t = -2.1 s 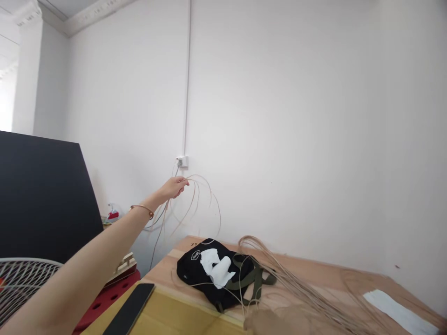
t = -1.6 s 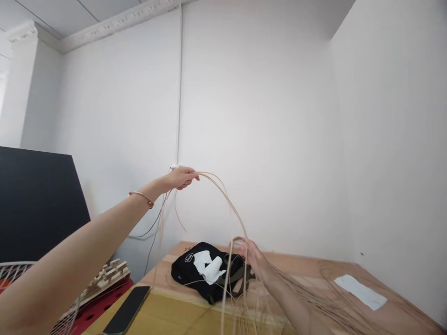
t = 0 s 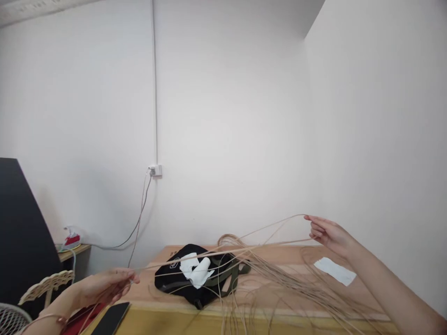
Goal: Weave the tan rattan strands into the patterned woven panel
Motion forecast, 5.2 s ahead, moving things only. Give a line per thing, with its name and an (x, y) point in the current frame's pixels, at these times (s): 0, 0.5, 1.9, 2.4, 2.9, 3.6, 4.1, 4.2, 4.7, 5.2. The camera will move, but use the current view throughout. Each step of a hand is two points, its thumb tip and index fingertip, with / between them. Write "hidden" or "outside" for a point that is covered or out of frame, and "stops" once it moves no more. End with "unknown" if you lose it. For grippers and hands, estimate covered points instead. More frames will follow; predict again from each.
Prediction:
long tan rattan strands: (237, 240) (279, 202) (269, 182) (268, 190) (213, 226) (209, 216) (232, 201) (236, 199) (245, 200) (218, 227)
left hand: (137, 270)/(138, 282) (186, 266)/(195, 248) (178, 240)/(181, 251) (169, 241)/(168, 252) (188, 229)/(183, 240) (204, 220)/(200, 230) (185, 227)/(182, 236) (182, 229)/(179, 237) (181, 232)/(179, 239) (194, 231)/(193, 239)
right hand: (308, 218)/(305, 217) (284, 201)/(280, 204) unknown

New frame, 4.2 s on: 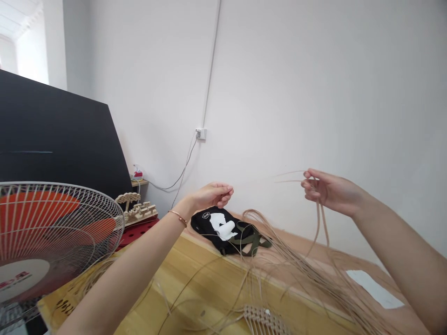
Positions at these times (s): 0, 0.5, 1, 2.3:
long tan rattan strands: (302, 177) (312, 181) (269, 199) (262, 211)
left hand: (233, 189)/(229, 196) (231, 192)/(227, 197) (244, 195)/(241, 202) (251, 213)/(254, 219)
right hand: (306, 171)/(311, 179) (314, 176)/(319, 184) (286, 181)/(285, 175) (265, 210)/(266, 220)

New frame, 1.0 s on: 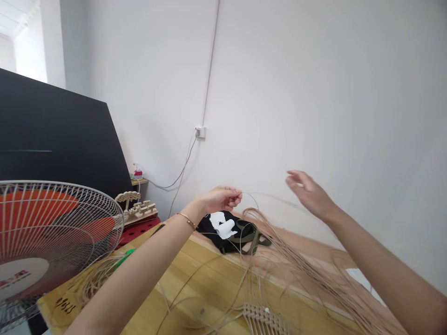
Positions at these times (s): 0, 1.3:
long tan rattan strands: (269, 197) (262, 209)
left hand: (243, 193)/(240, 200) (250, 211)/(254, 218)
right hand: (286, 179)/(285, 173) (265, 208)/(265, 219)

